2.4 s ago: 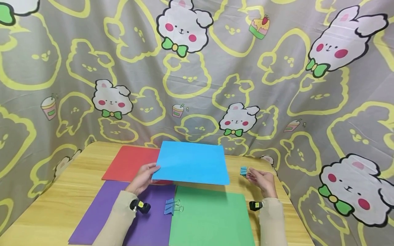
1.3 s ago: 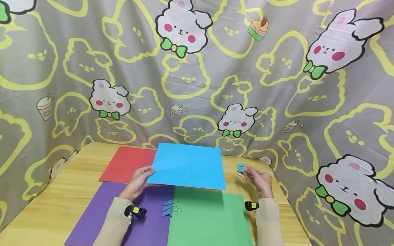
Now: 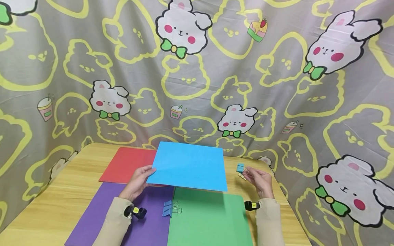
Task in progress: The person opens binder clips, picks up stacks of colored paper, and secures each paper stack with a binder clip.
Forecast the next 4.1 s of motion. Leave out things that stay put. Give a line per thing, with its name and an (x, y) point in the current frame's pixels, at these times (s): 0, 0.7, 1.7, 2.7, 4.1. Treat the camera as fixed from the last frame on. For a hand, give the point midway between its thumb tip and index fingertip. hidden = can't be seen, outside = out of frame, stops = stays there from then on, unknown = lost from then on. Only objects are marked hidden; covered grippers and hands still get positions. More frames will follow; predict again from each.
teal binder clip: (241, 167) (238, 168) (235, 168) (232, 168) (228, 169)

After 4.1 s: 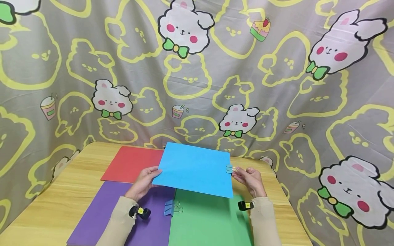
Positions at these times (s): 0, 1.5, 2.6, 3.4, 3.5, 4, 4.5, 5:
right hand: (244, 172) (240, 172) (239, 170) (240, 171) (240, 170) (236, 167) (230, 169) (228, 170)

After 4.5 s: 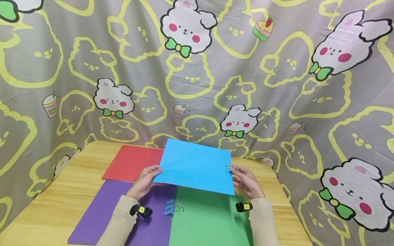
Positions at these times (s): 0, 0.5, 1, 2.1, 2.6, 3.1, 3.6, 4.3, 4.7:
blue paper stack: (196, 167) (197, 167) (197, 168) (202, 169) (206, 169) (210, 169) (212, 168) (210, 169) (208, 169)
teal binder clip: (229, 168) (230, 168) (231, 167) (234, 166) (236, 165) (239, 164) (241, 162) (238, 163) (235, 163)
left hand: (161, 169) (163, 169) (162, 169) (169, 166) (172, 167) (177, 171) (179, 171) (177, 175) (175, 176)
right hand: (231, 169) (229, 170) (232, 168) (235, 166) (238, 165) (240, 165) (242, 163) (238, 163) (236, 163)

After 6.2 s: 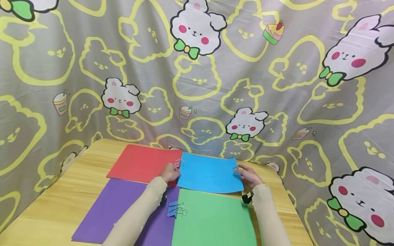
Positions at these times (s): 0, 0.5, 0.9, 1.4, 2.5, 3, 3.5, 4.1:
left hand: (179, 178) (178, 177) (178, 177) (177, 177) (188, 178) (193, 200) (189, 204) (184, 204)
right hand: (238, 168) (238, 167) (239, 166) (239, 168) (247, 165) (257, 171) (255, 174) (255, 180)

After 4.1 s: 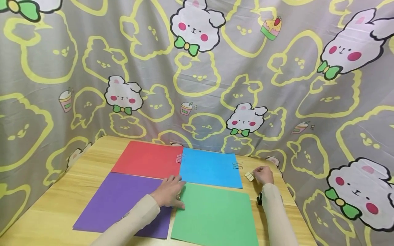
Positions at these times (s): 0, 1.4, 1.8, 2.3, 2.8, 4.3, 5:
left hand: (186, 197) (191, 197) (190, 197) (190, 195) (191, 193) (190, 186) (195, 191)

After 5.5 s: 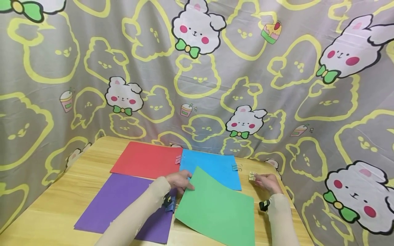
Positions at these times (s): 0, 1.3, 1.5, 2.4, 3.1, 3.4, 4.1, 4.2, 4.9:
green paper stack: (217, 208) (214, 194) (212, 192) (203, 178) (196, 172) (193, 172) (191, 175) stops
yellow binder clip: (252, 177) (254, 170) (255, 169) (251, 166) (250, 167) (249, 169) (245, 170) (244, 170) (241, 170)
left hand: (195, 188) (185, 172) (184, 171) (172, 167) (168, 161) (166, 161) (163, 164) stops
right hand: (258, 178) (261, 172) (261, 170) (257, 170) (256, 171) (254, 173) (249, 173) stops

